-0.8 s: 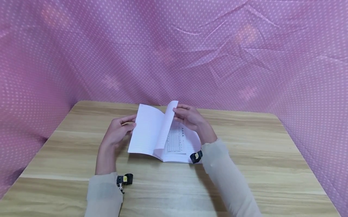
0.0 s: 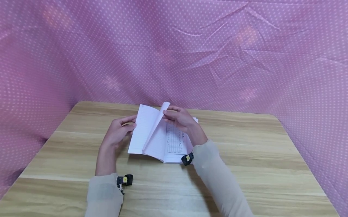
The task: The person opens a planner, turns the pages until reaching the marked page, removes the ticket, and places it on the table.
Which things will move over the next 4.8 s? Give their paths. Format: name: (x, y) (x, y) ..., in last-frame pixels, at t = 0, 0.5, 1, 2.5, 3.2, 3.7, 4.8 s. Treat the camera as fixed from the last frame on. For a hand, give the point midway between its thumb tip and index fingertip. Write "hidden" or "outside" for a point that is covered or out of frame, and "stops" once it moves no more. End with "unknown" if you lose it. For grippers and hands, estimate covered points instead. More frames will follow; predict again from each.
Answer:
right hand: (162, 112) (157, 113) (154, 113) (140, 112) (143, 112) (156, 111) (180, 112)

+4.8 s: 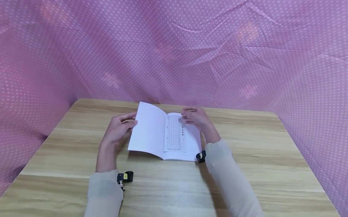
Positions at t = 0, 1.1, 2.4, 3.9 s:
white lined notebook: (164, 134) (164, 134) (165, 134) (174, 135)
printed paper ticket: (175, 133) (175, 133) (176, 135) (200, 131)
left hand: (135, 117) (135, 118) (136, 117) (151, 112)
right hand: (180, 111) (180, 120) (179, 116) (199, 111)

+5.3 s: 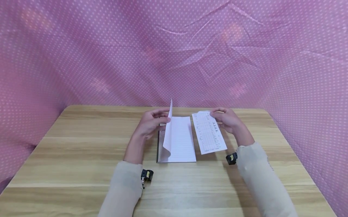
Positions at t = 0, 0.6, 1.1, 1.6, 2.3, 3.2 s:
printed paper ticket: (209, 132) (216, 134) (219, 136) (220, 138) (221, 139) (224, 139)
left hand: (168, 115) (176, 119) (182, 122) (186, 126) (188, 130) (189, 133)
right hand: (208, 113) (215, 116) (219, 119) (220, 121) (222, 123) (224, 123)

